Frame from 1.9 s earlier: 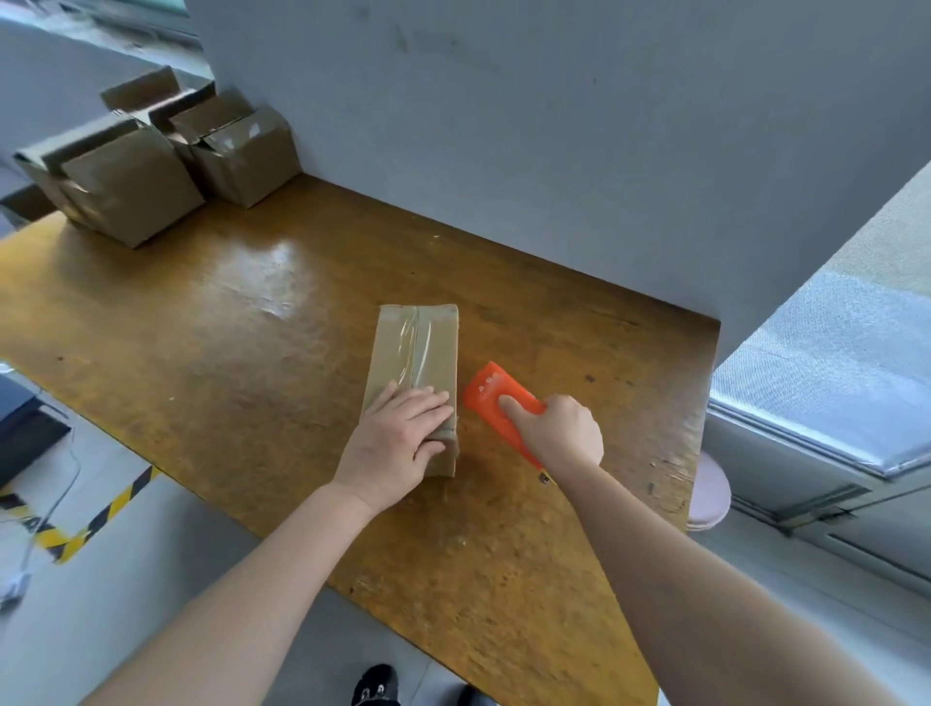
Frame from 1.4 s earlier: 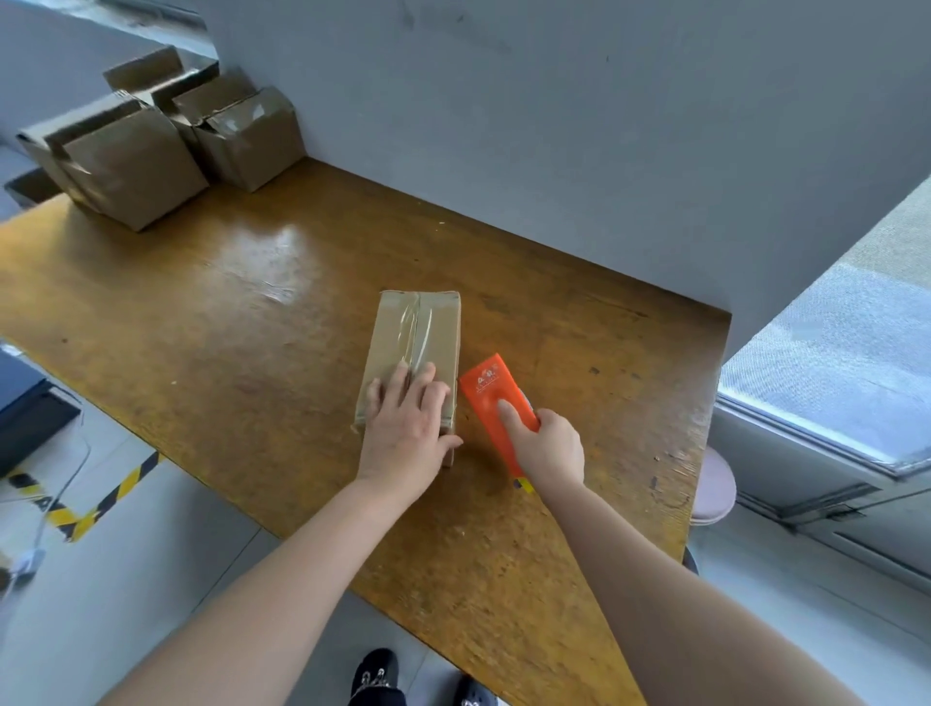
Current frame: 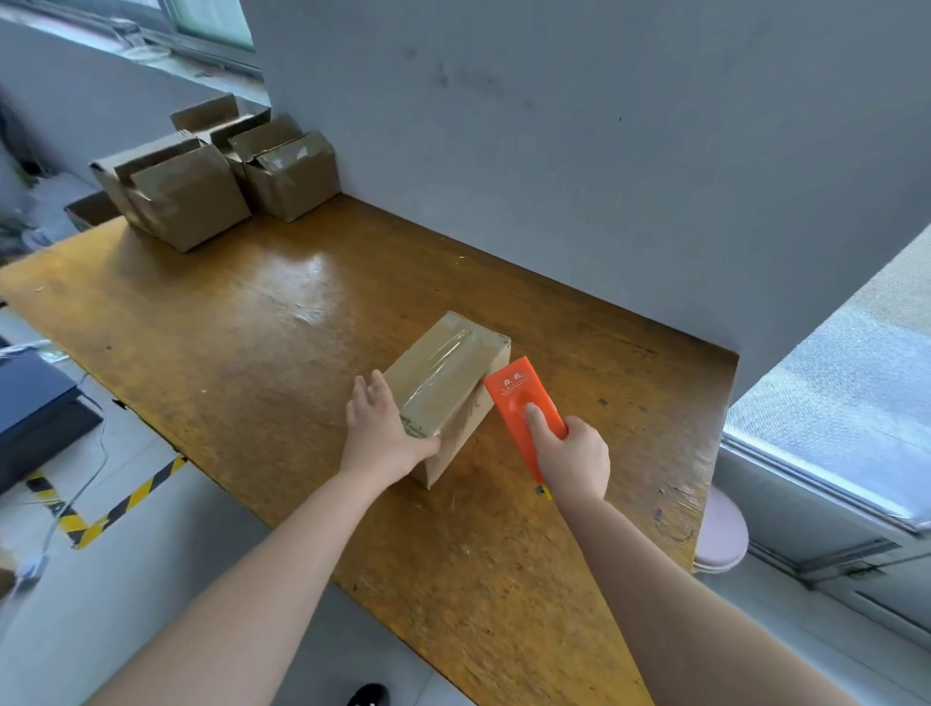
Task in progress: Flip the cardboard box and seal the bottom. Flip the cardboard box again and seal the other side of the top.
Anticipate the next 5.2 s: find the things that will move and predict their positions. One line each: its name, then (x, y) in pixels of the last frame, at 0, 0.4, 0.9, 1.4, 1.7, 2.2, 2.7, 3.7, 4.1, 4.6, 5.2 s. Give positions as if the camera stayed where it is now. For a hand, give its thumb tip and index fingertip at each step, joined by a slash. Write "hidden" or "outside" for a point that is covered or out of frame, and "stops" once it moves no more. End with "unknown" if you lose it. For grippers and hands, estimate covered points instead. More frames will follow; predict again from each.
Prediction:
taped brown cardboard box: (444, 390) (423, 397) (394, 374) (393, 361) (398, 372) (410, 382) (360, 369) (360, 369) (360, 369) (360, 369) (379, 372)
orange tape dispenser: (529, 416) (525, 372) (503, 366) (483, 360) (489, 362) (489, 384) (462, 377) (473, 414) (475, 418) stops
left hand: (442, 439)/(371, 364) (341, 416)/(393, 350) (397, 380)/(403, 340) (424, 382)/(422, 327) (414, 382)/(443, 330) (426, 414)/(465, 388) (413, 337)/(411, 351) (363, 391)/(356, 422) (368, 392)/(360, 421) (371, 399)/(363, 423) (368, 412)/(378, 394)
right hand: (535, 400)/(541, 434) (535, 360)/(534, 400) (514, 348)/(508, 380) (488, 335)/(496, 371) (490, 338)/(491, 368) (479, 353)/(490, 386) (451, 350)/(468, 380) (444, 385)/(484, 400) (448, 392)/(486, 406) (452, 398)/(487, 411) (452, 399)/(488, 412)

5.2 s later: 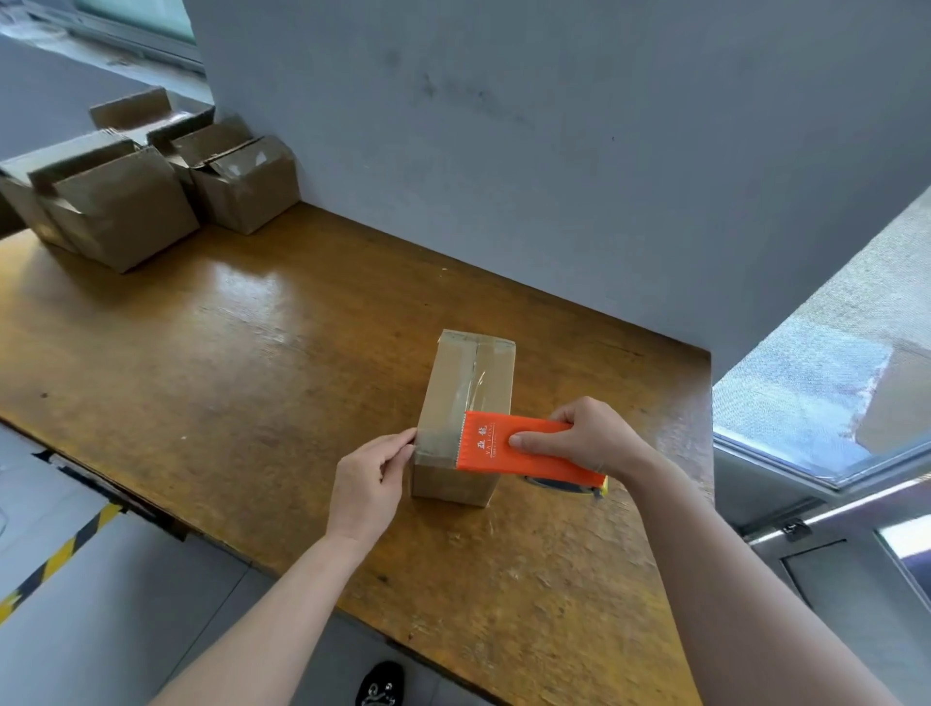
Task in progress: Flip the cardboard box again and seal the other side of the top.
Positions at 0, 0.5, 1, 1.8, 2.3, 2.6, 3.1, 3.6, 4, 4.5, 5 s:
orange tape dispenser: (531, 450) (528, 450) (529, 451) (529, 452) (532, 449) (531, 447) (538, 452) (574, 459) (604, 480) (574, 474) (556, 464)
left hand: (407, 447)/(413, 426) (410, 463)/(412, 432) (407, 463)/(410, 467) (424, 454)/(410, 468) (391, 436)/(395, 425) (438, 403)/(415, 390) (432, 405)/(429, 414) (431, 405)/(423, 407) (430, 403)/(423, 411) (430, 405)/(424, 414) (430, 409)/(423, 421)
right hand: (509, 427)/(533, 435) (506, 428)/(530, 435) (507, 427)/(528, 434) (508, 428)/(529, 433) (511, 426)/(533, 431) (510, 428)/(530, 435) (525, 441)/(541, 452) (557, 445)/(575, 456) (587, 470)/(622, 491) (549, 452)/(588, 468) (549, 437)/(572, 448)

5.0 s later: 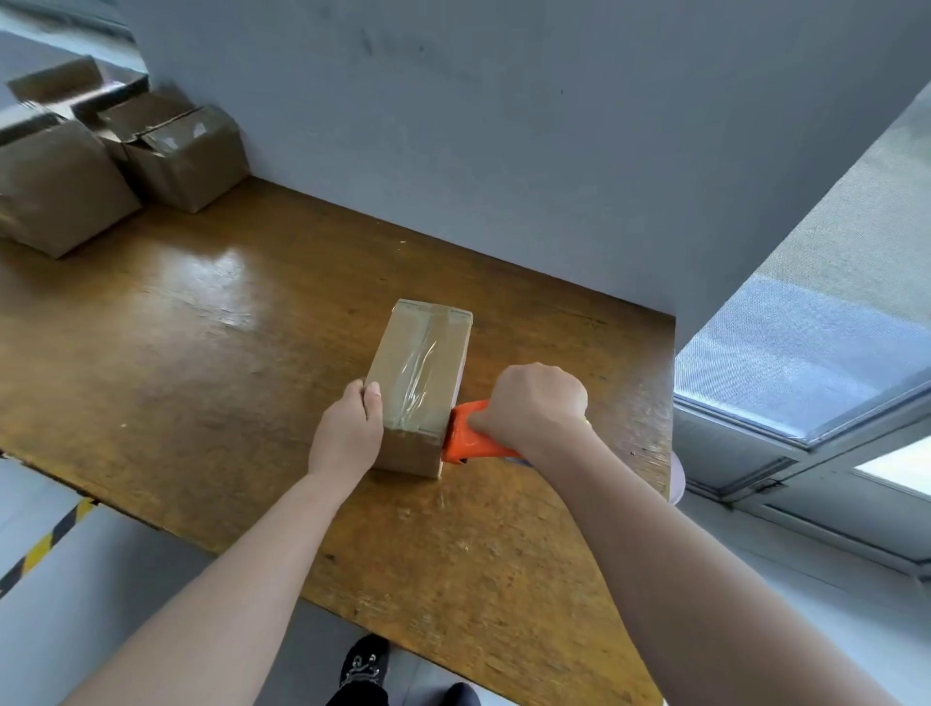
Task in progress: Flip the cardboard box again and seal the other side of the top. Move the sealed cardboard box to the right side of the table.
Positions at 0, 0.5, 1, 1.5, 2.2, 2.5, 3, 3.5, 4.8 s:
taped brown cardboard box: (419, 386) (414, 387) (423, 387) (424, 381) (423, 381) (423, 378) (424, 377) (423, 378) (625, 318)
orange tape dispenser: (487, 434) (486, 433) (501, 456) (503, 380) (496, 385) (498, 381) (531, 444) (528, 461) (528, 461)
left hand: (369, 384)/(367, 397) (369, 385)/(362, 397) (389, 384)/(381, 357) (443, 426)/(411, 365) (418, 433)/(397, 353) (420, 430)/(388, 350) (423, 414)/(367, 341) (413, 406)/(367, 355) (614, 308)/(595, 288)
right hand: (487, 408)/(509, 417) (494, 407)/(501, 416) (489, 432)/(517, 440) (452, 408)/(510, 411) (444, 422)/(495, 410) (452, 429)/(496, 410) (508, 474)/(531, 465) (429, 422)/(461, 395) (662, 329)/(671, 318)

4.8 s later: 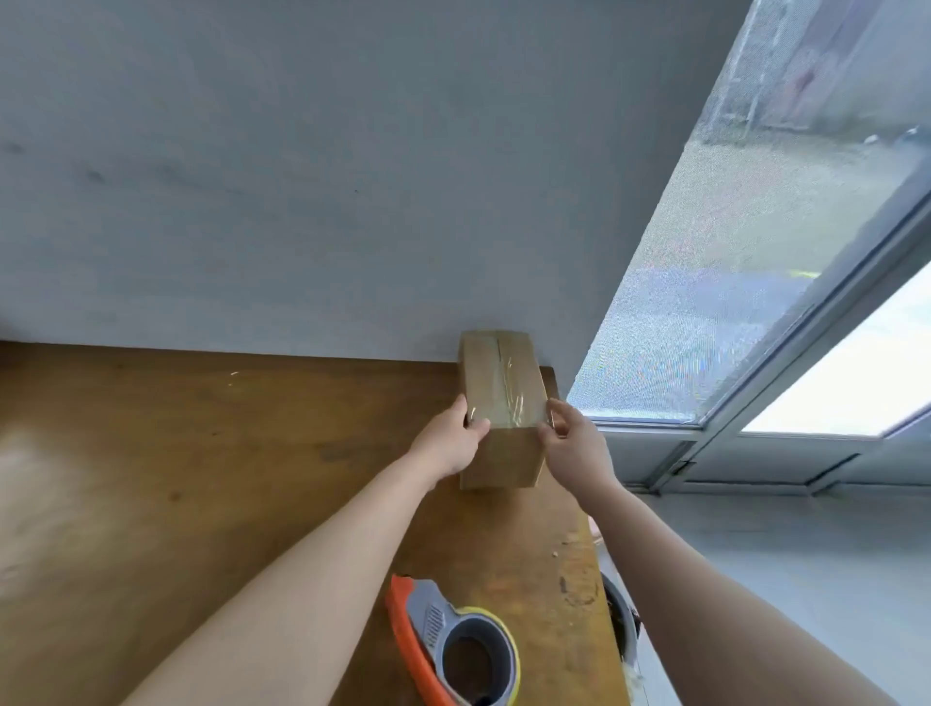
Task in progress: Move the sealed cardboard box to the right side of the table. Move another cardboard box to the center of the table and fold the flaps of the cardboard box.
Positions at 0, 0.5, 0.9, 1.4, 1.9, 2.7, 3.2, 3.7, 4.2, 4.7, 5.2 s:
taped brown cardboard box: (502, 405) (520, 382) stops
cardboard box with torn flap surface: outside outside outside outside outside outside outside outside outside (28, 697) (188, 608)
left hand: (485, 414)/(460, 388) (507, 398)/(482, 371) (449, 438)/(431, 393) outside outside outside outside outside outside outside (121, 601)/(126, 492)
right hand: (539, 421)/(545, 400) (558, 406)/(559, 391) (504, 418)/(516, 378) (158, 550)/(172, 477) outside outside outside outside outside outside/(29, 684) (240, 624)/(215, 587)

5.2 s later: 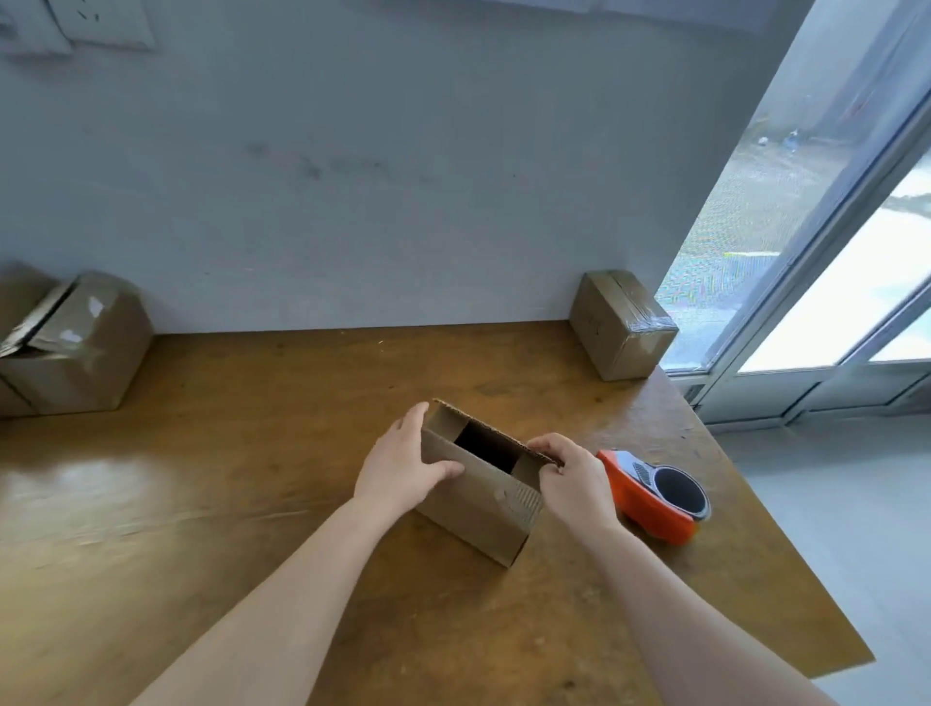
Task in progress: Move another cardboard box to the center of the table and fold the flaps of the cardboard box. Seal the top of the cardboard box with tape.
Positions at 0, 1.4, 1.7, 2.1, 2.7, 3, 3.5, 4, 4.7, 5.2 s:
orange tape dispenser: (655, 496) (655, 496) (657, 483) (623, 420) (567, 451) (558, 452) (554, 461) (552, 461) (556, 442) (560, 437)
cardboard box with torn flap surface: (477, 483) (534, 497) (535, 497) (538, 498) (550, 517) (553, 518) (548, 503) stops
left hand: (464, 463)/(424, 400) (495, 482)/(480, 454) (496, 481)/(479, 453) (498, 482)/(481, 453) (506, 486)/(495, 471) (500, 482)/(478, 458) (458, 450)/(477, 474) (461, 473)/(484, 488) (441, 455)/(453, 475) (447, 442)/(458, 453)
right hand: (552, 467)/(523, 448) (614, 454)/(622, 443) (619, 494)/(647, 471) (632, 434)/(633, 413) (535, 396)/(562, 421) (517, 394)/(534, 415) (512, 405)/(531, 420) (504, 410)/(531, 422) (511, 404)/(547, 409) (514, 393)/(547, 405)

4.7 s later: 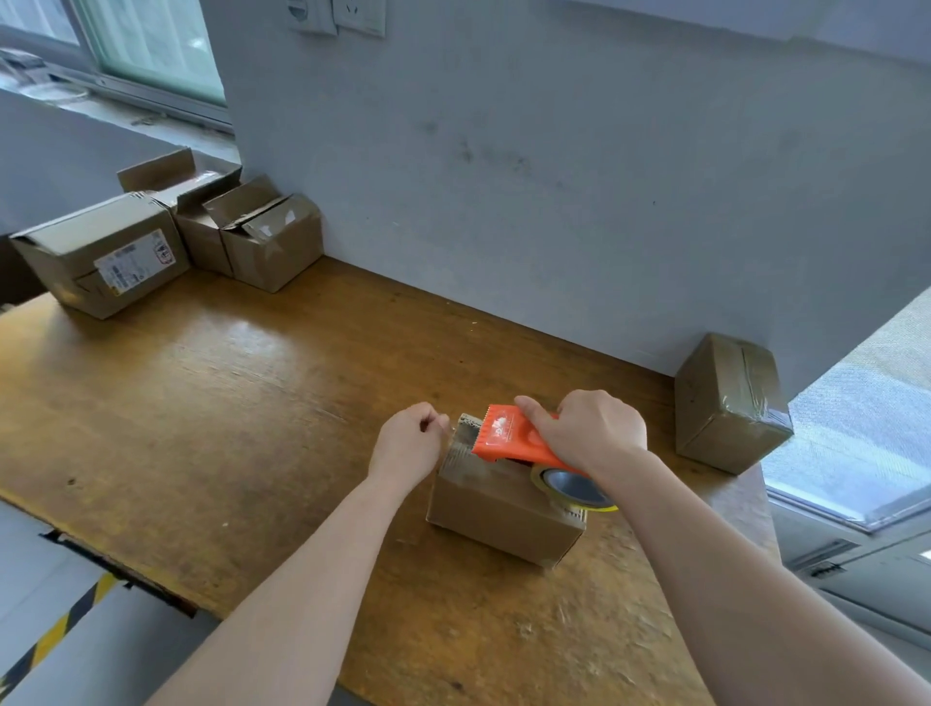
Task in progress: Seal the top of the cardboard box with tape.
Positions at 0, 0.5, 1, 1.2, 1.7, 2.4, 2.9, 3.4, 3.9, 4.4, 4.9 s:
orange tape dispenser: (538, 451) (547, 449) (550, 434) (536, 446) (537, 424) (517, 446) (512, 449) (514, 446) (516, 446) (528, 448) (539, 454)
left hand: (441, 416)/(442, 438) (450, 407)/(455, 421) (455, 417)/(449, 438) (453, 414)/(446, 433) (458, 407)/(456, 416) (435, 420)/(434, 443) (437, 427)/(439, 447) (448, 436)/(422, 443) (446, 431)/(449, 416) (471, 431)/(485, 417) (474, 418)/(479, 417)
right hand: (518, 399)/(560, 427) (527, 392)/(564, 424) (533, 376)/(573, 412) (520, 401)/(564, 427) (526, 360)/(566, 403) (505, 403)/(551, 436) (497, 408)/(543, 434) (502, 405)/(545, 432) (503, 400)/(546, 430) (505, 414)/(543, 442) (522, 420)/(544, 437)

